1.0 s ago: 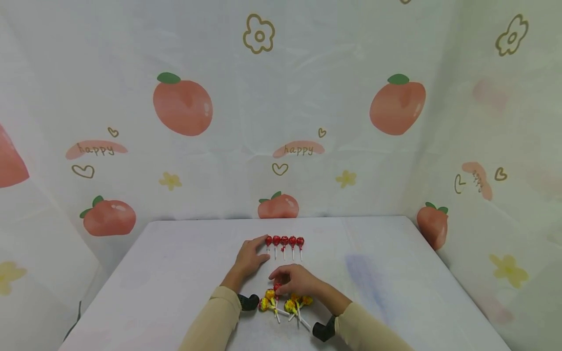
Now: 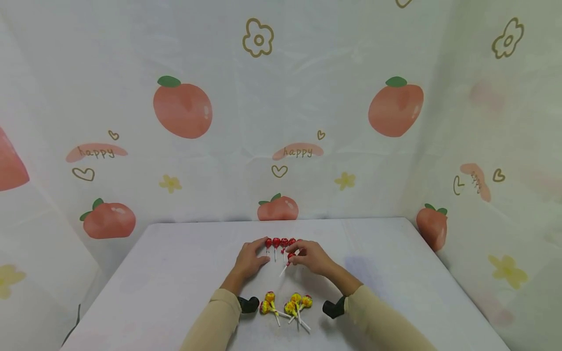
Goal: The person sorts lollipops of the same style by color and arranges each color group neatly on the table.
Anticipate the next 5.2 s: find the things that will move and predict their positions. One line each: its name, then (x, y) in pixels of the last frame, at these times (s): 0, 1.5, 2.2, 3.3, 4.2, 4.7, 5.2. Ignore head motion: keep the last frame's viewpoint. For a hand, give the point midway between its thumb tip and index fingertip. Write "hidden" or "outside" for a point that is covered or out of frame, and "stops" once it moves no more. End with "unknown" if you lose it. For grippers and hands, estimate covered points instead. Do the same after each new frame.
red lollipop: (290, 260) (310, 245) stops
left hand: (266, 250) (266, 249) (265, 249) (265, 249) (262, 259) (268, 284) (271, 293)
right hand: (285, 258) (307, 243) (306, 243) (308, 242) (306, 258) (295, 279) (289, 294)

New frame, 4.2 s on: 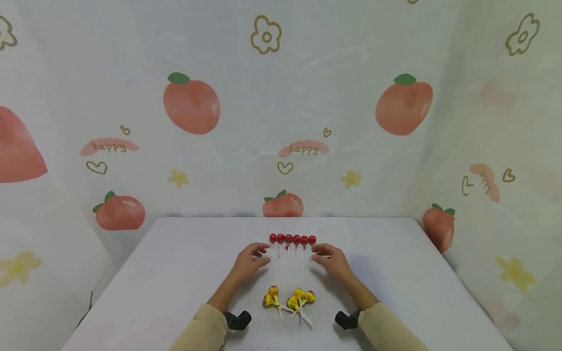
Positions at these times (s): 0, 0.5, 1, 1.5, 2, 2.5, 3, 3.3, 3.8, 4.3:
yellow lollipop: (274, 293) (274, 293) (275, 294) (274, 292) (271, 274) (268, 261) stops
yellow lollipop: (299, 294) (299, 294) (299, 295) (299, 294) (298, 294) (301, 287) (301, 286) (302, 286) (300, 282) (297, 264)
left hand: (266, 254) (272, 279) (274, 288) (275, 289) (270, 270) (268, 258) (269, 261) stops
right hand: (310, 255) (299, 275) (292, 290) (292, 293) (293, 291) (297, 284) (297, 283) (297, 283) (295, 280) (293, 262)

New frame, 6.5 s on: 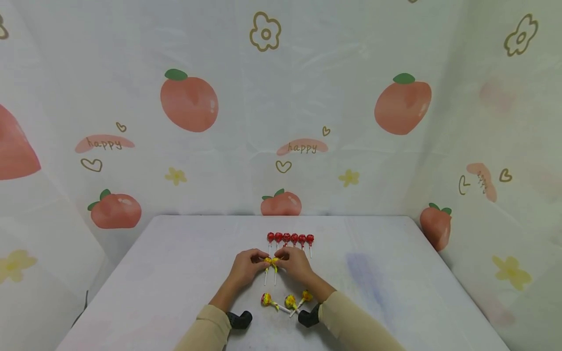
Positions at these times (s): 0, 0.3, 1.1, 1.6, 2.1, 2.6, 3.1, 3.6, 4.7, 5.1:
yellow lollipop: (268, 300) (268, 300) (268, 300) (268, 300) (266, 302) (268, 304) (268, 290) (282, 265) stops
right hand: (272, 262) (272, 262) (269, 263) (261, 291) (259, 306) (260, 306) (263, 293) (276, 266) stops

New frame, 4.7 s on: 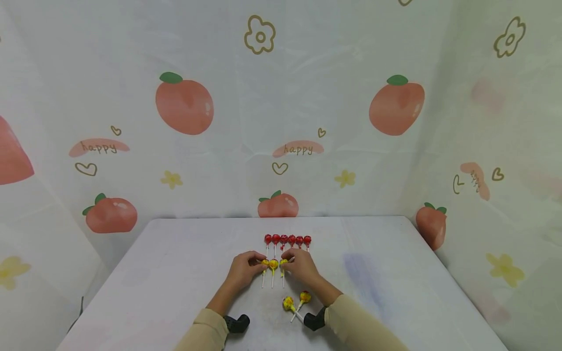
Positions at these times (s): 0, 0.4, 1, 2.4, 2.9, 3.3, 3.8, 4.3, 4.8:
yellow lollipop: (289, 305) (289, 305) (289, 305) (289, 305) (289, 305) (289, 305) (289, 304) (288, 299) (293, 267)
right hand: (277, 264) (277, 266) (276, 265) (277, 266) (280, 266) (279, 288) (279, 311) (280, 303) (287, 269)

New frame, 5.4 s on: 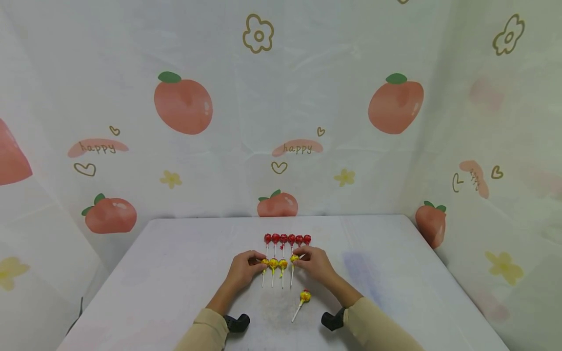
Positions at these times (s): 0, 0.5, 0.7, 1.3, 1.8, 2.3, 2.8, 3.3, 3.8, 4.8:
yellow lollipop: (305, 298) (305, 298) (305, 298) (305, 298) (305, 298) (305, 298) (305, 298) (305, 298) (304, 298) (305, 285)
right hand: (290, 260) (287, 265) (287, 265) (288, 265) (288, 265) (288, 264) (289, 263) (292, 272) (297, 293) (299, 287)

